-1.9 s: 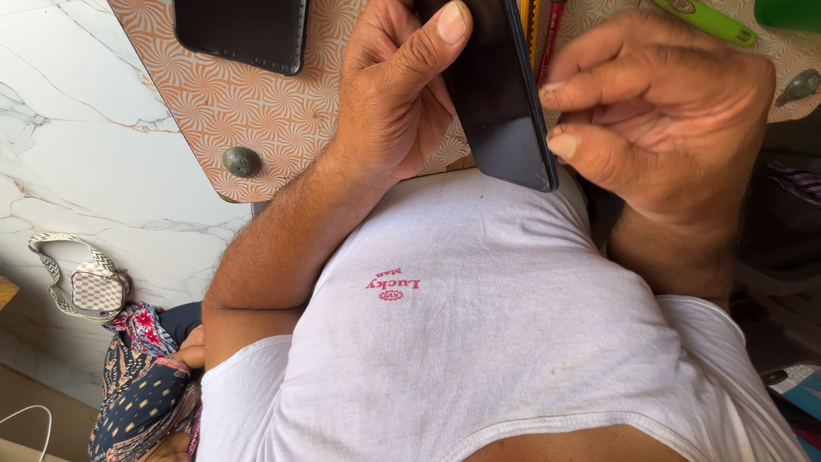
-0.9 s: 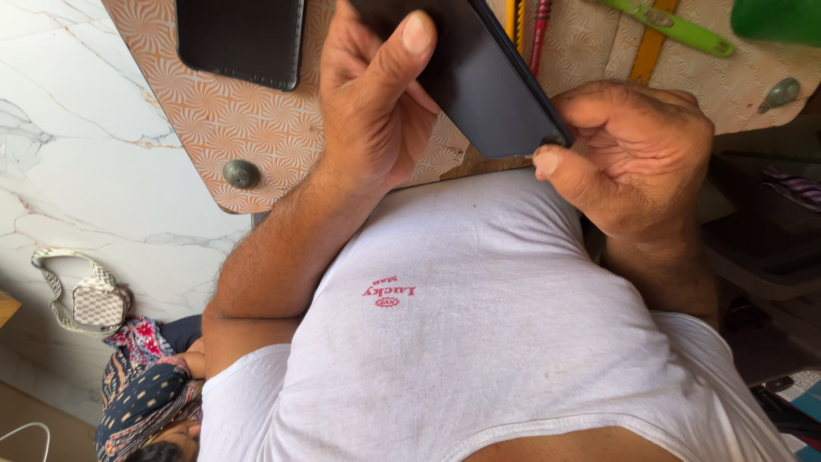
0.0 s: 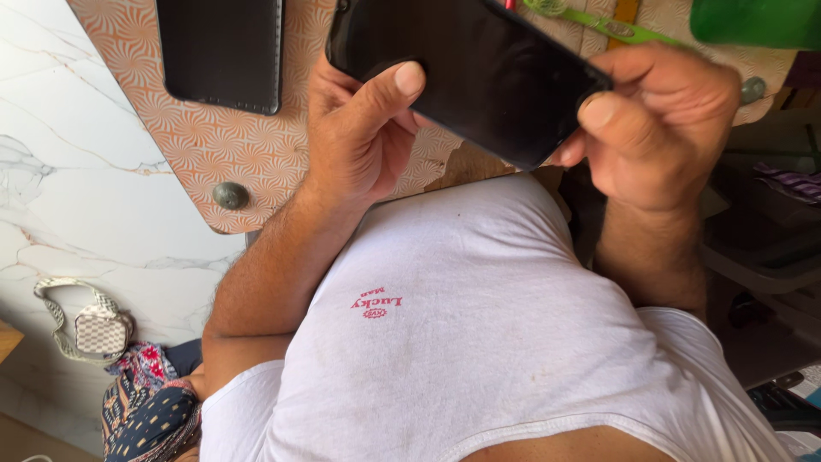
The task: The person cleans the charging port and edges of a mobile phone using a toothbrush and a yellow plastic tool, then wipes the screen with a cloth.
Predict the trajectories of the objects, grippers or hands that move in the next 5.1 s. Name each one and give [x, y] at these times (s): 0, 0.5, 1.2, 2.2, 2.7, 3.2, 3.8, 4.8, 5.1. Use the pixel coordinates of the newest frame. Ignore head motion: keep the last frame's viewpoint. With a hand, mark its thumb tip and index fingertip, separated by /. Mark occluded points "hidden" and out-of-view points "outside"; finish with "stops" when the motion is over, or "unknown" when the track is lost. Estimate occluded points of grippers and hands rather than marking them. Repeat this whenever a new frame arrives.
dark blue smartphone: [464, 71] [483, 123] [419, 169] [451, 107] [430, 71] [449, 84] [450, 69] [450, 65] [450, 62]
yellow utility knife: [471, 39] [471, 39] [471, 39] [574, 51] [411, 242] [293, 220] [324, 213] [355, 201] [366, 192]
red precision screwdriver: [509, 4] [509, 4] [508, 38] [585, 3] stops
left hand: [410, 75]/[419, 65] [425, 159]/[431, 113] [383, 194]/[383, 173] [415, 158]/[420, 116] [413, 146]/[397, 93] [417, 157]/[409, 93] [429, 158]/[405, 87] [416, 144]/[409, 84] [411, 142]/[410, 84]
right hand: [601, 98]/[580, 87] [606, 108]/[591, 84] [485, 58]/[515, 34] [633, 23]/[620, 28] [569, 224]/[559, 178] [438, 203]/[418, 183] [428, 197]/[428, 179] [425, 183]/[426, 169] [429, 172]/[435, 156]

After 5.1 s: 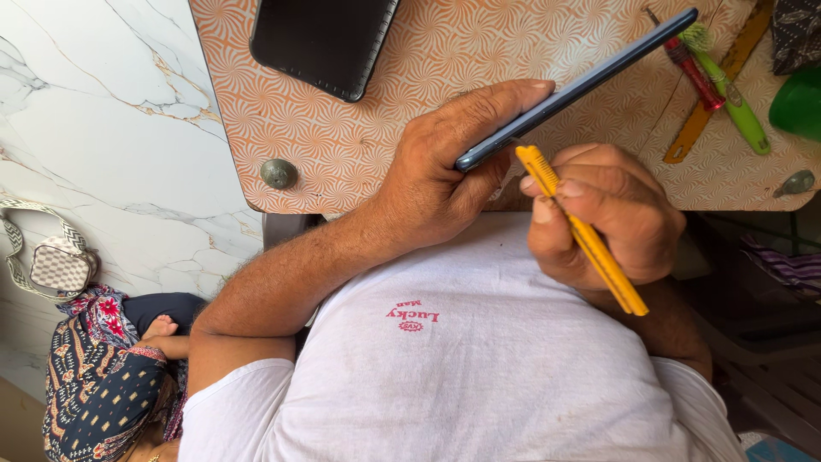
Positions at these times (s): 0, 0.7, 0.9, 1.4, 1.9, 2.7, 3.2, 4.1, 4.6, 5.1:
dark blue smartphone: [577, 89] [577, 85] [578, 86] [576, 82] [579, 90] [544, 206] [501, 197] [483, 200] stops
yellow utility knife: [581, 230] [567, 238] [580, 236] [571, 236] [705, 209] [653, 319] [634, 314] [695, 254] [720, 229] [711, 224]
left hand: [497, 153]/[535, 100] [507, 149]/[537, 98] [505, 148]/[535, 97] [499, 152]/[536, 92] [520, 146]/[540, 103] [513, 174]/[515, 87] [536, 127]/[561, 79] [532, 161]/[550, 118] [532, 157]/[540, 112] [535, 156]/[542, 113]
right hand: [540, 196]/[567, 187] [531, 197]/[556, 191] [536, 197]/[562, 188] [535, 197]/[563, 185] [656, 170]/[705, 145] [594, 291]/[648, 249] [610, 287]/[665, 230] [613, 219]/[638, 204] [648, 203]/[668, 170] [646, 196]/[671, 167]

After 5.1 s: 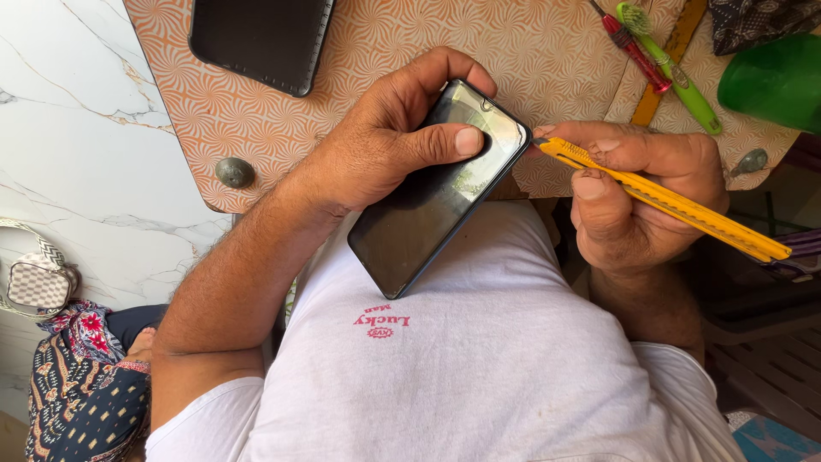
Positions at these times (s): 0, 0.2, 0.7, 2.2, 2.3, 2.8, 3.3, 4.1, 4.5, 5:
dark blue smartphone: [440, 187] [439, 185] [464, 148] [463, 135] stops
yellow utility knife: [662, 199] [656, 201] [676, 172] [661, 186] [659, 186] [649, 193] [643, 195] [651, 198] [669, 186] [654, 200]
left hand: [479, 141]/[489, 97] [480, 136]/[493, 89] [517, 86]/[526, 39] [515, 79]/[520, 40] [514, 80]/[522, 36] [511, 82]/[516, 40] [510, 85]/[518, 38] [515, 88]/[517, 45] stops
right hand: [596, 175]/[621, 143] [590, 174]/[621, 146] [619, 139]/[661, 111] [599, 151]/[630, 122] [598, 152]/[627, 125] [584, 155]/[612, 134] [580, 161]/[612, 138] [586, 153]/[615, 131] [597, 141]/[631, 125] [590, 148]/[623, 132]

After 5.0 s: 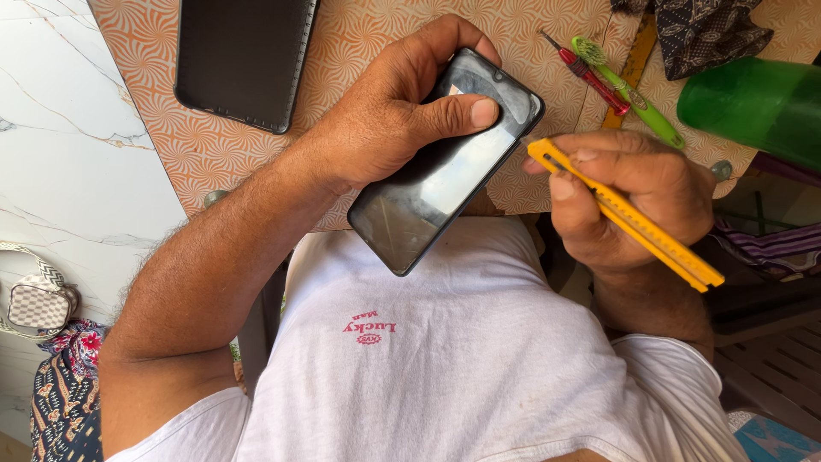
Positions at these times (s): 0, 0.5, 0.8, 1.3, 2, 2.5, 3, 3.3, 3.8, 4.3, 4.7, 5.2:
dark blue smartphone: [445, 160] [445, 160] [444, 161] [444, 161] [444, 160] [449, 154] [451, 149] [451, 149] [457, 139] stops
yellow utility knife: [625, 214] [614, 222] [623, 212] [613, 217] [621, 216] [602, 227] [573, 242] [578, 236] [535, 274] [536, 268] [536, 272] [533, 275]
left hand: [494, 114]/[495, 71] [495, 116]/[493, 75] [493, 119]/[493, 78] [492, 117]/[494, 73] [493, 116]/[494, 73] [494, 107]/[493, 78] [490, 93]/[488, 81] [489, 96]/[486, 89] [488, 83]/[491, 95] stops
right hand: [563, 167]/[593, 152] [549, 170]/[580, 161] [554, 162]/[582, 156] [547, 180]/[576, 167] [548, 178]/[578, 162] [531, 192]/[561, 175] [512, 209]/[537, 186] [515, 209]/[535, 192] [475, 241]/[495, 231] stops

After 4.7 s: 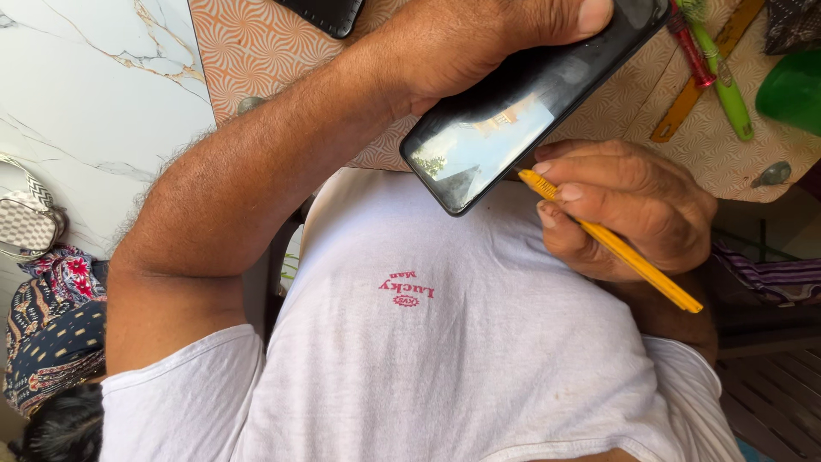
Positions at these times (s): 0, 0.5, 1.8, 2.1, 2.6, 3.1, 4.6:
yellow utility knife: [611, 241] [606, 245] [594, 251] [612, 242] [628, 233] [626, 233] [622, 236]
left hand: [596, 9]/[579, 36] [601, 10]/[584, 34] [596, 7]/[580, 38] [601, 6]/[589, 36] [600, 6]/[581, 34] [600, 7]/[585, 33] [597, 16]/[594, 24]
right hand: [542, 200]/[575, 191] [542, 202]/[572, 193] [528, 211]/[558, 205] [538, 210]/[567, 200] [553, 197]/[581, 187] [554, 191]/[582, 187] [547, 202]/[584, 188]

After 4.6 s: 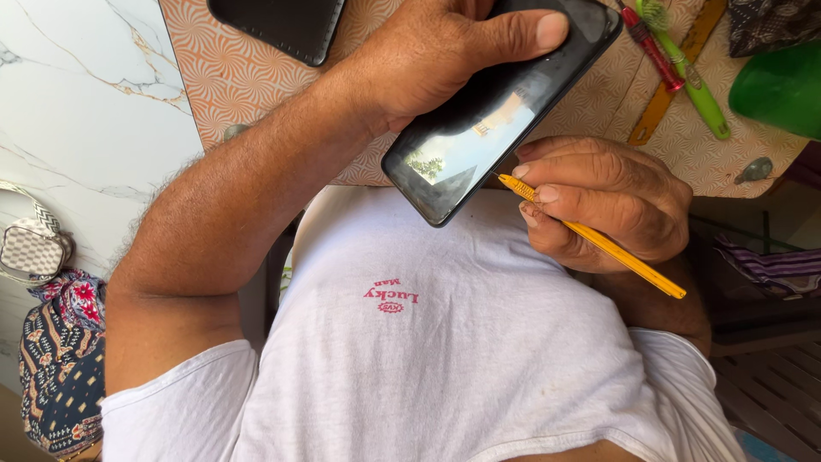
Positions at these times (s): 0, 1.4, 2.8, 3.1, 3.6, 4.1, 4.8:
yellow utility knife: [591, 236] [595, 228] [605, 226] [620, 218] [627, 215] [632, 214] [624, 223]
left hand: [555, 30]/[558, 36] [555, 30]/[555, 38] [556, 37]/[549, 29] [555, 40]/[547, 35] [557, 39]/[550, 17] stops
right hand: [521, 207]/[552, 192] [529, 191]/[560, 178] [541, 188]/[570, 174] [548, 186]/[577, 172] [553, 176]/[587, 159] stops

